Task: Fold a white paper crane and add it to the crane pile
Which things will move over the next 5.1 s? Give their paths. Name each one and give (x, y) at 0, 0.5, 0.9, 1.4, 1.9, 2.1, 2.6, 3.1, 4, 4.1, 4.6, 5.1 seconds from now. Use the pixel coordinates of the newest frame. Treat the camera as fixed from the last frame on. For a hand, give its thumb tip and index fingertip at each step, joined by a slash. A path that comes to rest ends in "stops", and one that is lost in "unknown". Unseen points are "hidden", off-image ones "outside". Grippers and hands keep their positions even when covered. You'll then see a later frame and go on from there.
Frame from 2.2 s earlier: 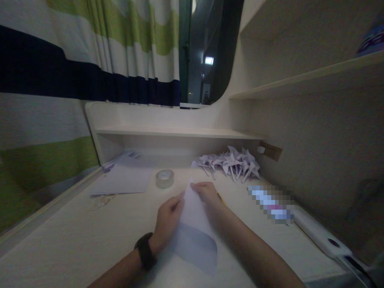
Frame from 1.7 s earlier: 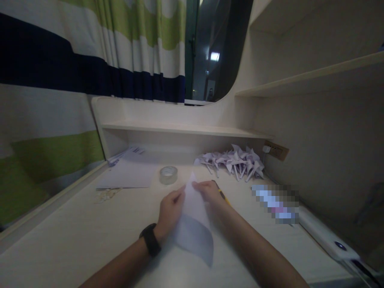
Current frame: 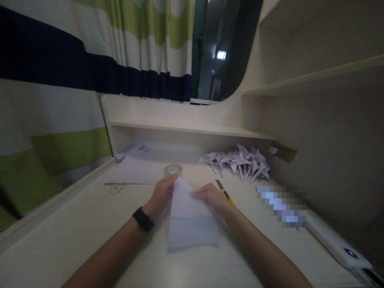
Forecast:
white paper sheet: (189, 219) (186, 217) (178, 216) (174, 203) (190, 216) (197, 220) (198, 236) (206, 232) (204, 231) (201, 234) (185, 229) (187, 202)
left hand: (180, 176)/(183, 181) (181, 180)/(179, 185) (175, 178)/(173, 182) (166, 171)/(161, 177) (180, 180)/(179, 184) (179, 186)/(180, 183) (186, 214)/(183, 219) (180, 214)/(171, 219) (190, 206)/(180, 213) (191, 212)/(181, 217) (177, 208)/(175, 209) (172, 170)/(172, 173)
right hand: (191, 195)/(194, 201) (188, 195)/(189, 202) (189, 201)/(196, 206) (206, 209)/(203, 213) (194, 196)/(197, 200) (199, 201)/(200, 204) (194, 214)/(194, 216) (202, 211)/(202, 212) (198, 209)/(199, 210) (196, 211)/(196, 212) (210, 202)/(209, 205) (195, 192)/(198, 195)

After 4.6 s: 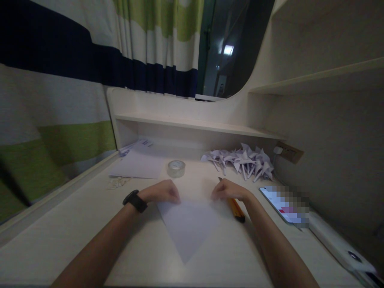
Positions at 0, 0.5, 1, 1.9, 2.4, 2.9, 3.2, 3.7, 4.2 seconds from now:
white paper sheet: (188, 224) (190, 198) (199, 238) (195, 242) (191, 243) (191, 245) (192, 243) (188, 246) (178, 250)
left hand: (180, 203)/(178, 205) (176, 166)/(175, 169) (199, 199)/(188, 205) (198, 206)/(190, 210) (197, 208)/(191, 212) (197, 210)/(190, 213) (195, 208)/(186, 210) (198, 214)/(191, 215) (201, 213)/(197, 214)
right hand: (213, 199)/(212, 202) (198, 189)/(200, 192) (197, 187)/(198, 191) (200, 187)/(202, 192) (200, 186)/(200, 189) (198, 190)/(203, 194) (198, 188)/(202, 192) (199, 193)/(203, 195) (198, 201)/(200, 201)

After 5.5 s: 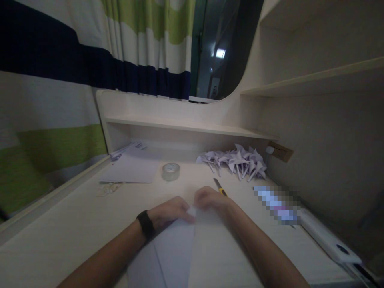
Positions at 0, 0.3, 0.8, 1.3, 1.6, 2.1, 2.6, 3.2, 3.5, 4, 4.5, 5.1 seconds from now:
white paper sheet: (169, 257) (182, 247) (191, 235) (184, 211) (178, 205) (195, 218) (199, 236) (183, 226) (192, 230) (200, 231) (193, 244) (187, 182)
left hand: (195, 223)/(190, 223) (192, 201)/(189, 205) (184, 185)/(184, 192) (169, 173)/(168, 179) (164, 171)/(164, 175) (173, 178)/(174, 181) (185, 211)/(181, 216) (167, 206)/(163, 212) (175, 208)/(172, 215) (149, 209)/(144, 217) (187, 220)/(183, 224) (182, 183)/(182, 183)
right hand: (196, 205)/(197, 205) (196, 192)/(198, 193) (187, 200)/(189, 201) (193, 194)/(195, 193) (203, 185)/(205, 186) (194, 199)/(196, 200) (192, 214)/(190, 213) (211, 197)/(208, 200) (195, 211)/(195, 211) (204, 211)/(203, 210) (200, 217)/(198, 215) (199, 178)/(196, 177)

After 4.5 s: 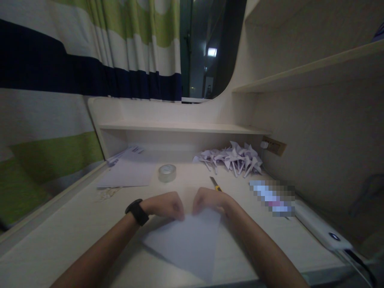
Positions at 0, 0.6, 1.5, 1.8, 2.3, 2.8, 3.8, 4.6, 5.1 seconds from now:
white paper sheet: (189, 242) (182, 182) (189, 200) (191, 204) (193, 209) (189, 205) (186, 196) (185, 185) (179, 183)
left hand: (182, 218)/(179, 223) (176, 183)/(177, 184) (174, 190)/(175, 195) (176, 194)/(176, 198) (175, 196)/(175, 198) (174, 193)/(176, 195) (173, 185)/(175, 193) (177, 188)/(177, 194) (183, 196)/(181, 202)
right hand: (195, 215)/(194, 214) (193, 177)/(191, 177) (197, 195)/(193, 194) (198, 198)/(195, 192) (199, 198)/(195, 193) (197, 198)/(193, 193) (194, 191)/(192, 199) (190, 199)/(190, 195) (187, 206)/(190, 191)

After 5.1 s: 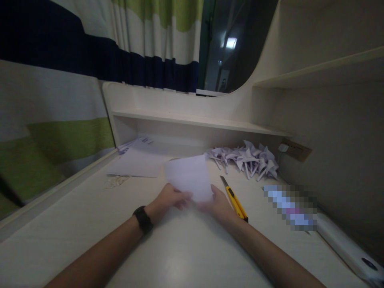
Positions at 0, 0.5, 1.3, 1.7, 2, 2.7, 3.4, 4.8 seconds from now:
white paper sheet: (190, 179) (192, 179) (199, 172) (194, 183) (198, 199) (199, 207) (196, 193) (199, 201)
left hand: (193, 194)/(190, 199) (183, 193)/(184, 193) (179, 184)/(181, 187) (188, 187)/(189, 194) (184, 187)/(183, 192) (180, 192)/(180, 194) (183, 182)/(190, 185) (193, 198)/(184, 208)
right hand: (197, 206)/(200, 189) (205, 205)/(205, 187) (208, 196)/(210, 178) (204, 193)/(202, 186) (206, 192)/(204, 192) (207, 199)/(203, 193) (211, 192)/(207, 185) (213, 183)/(201, 186)

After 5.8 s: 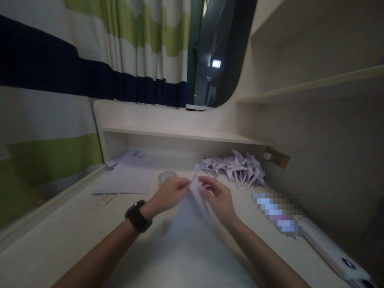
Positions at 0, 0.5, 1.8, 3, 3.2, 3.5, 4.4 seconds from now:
white paper sheet: (190, 209) (194, 184) (189, 178) (184, 223) (185, 229) (184, 229) (183, 226)
left hand: (194, 185)/(192, 195) (198, 174)/(195, 181) (191, 170)/(196, 166) (192, 203)/(185, 213) (192, 206)/(189, 214) (191, 206)/(188, 216) (189, 204)/(184, 215)
right hand: (200, 187)/(198, 178) (201, 179)/(198, 171) (196, 167)/(198, 167) (197, 190)/(197, 197) (195, 192)/(196, 199) (194, 194)/(196, 202) (192, 196)/(195, 204)

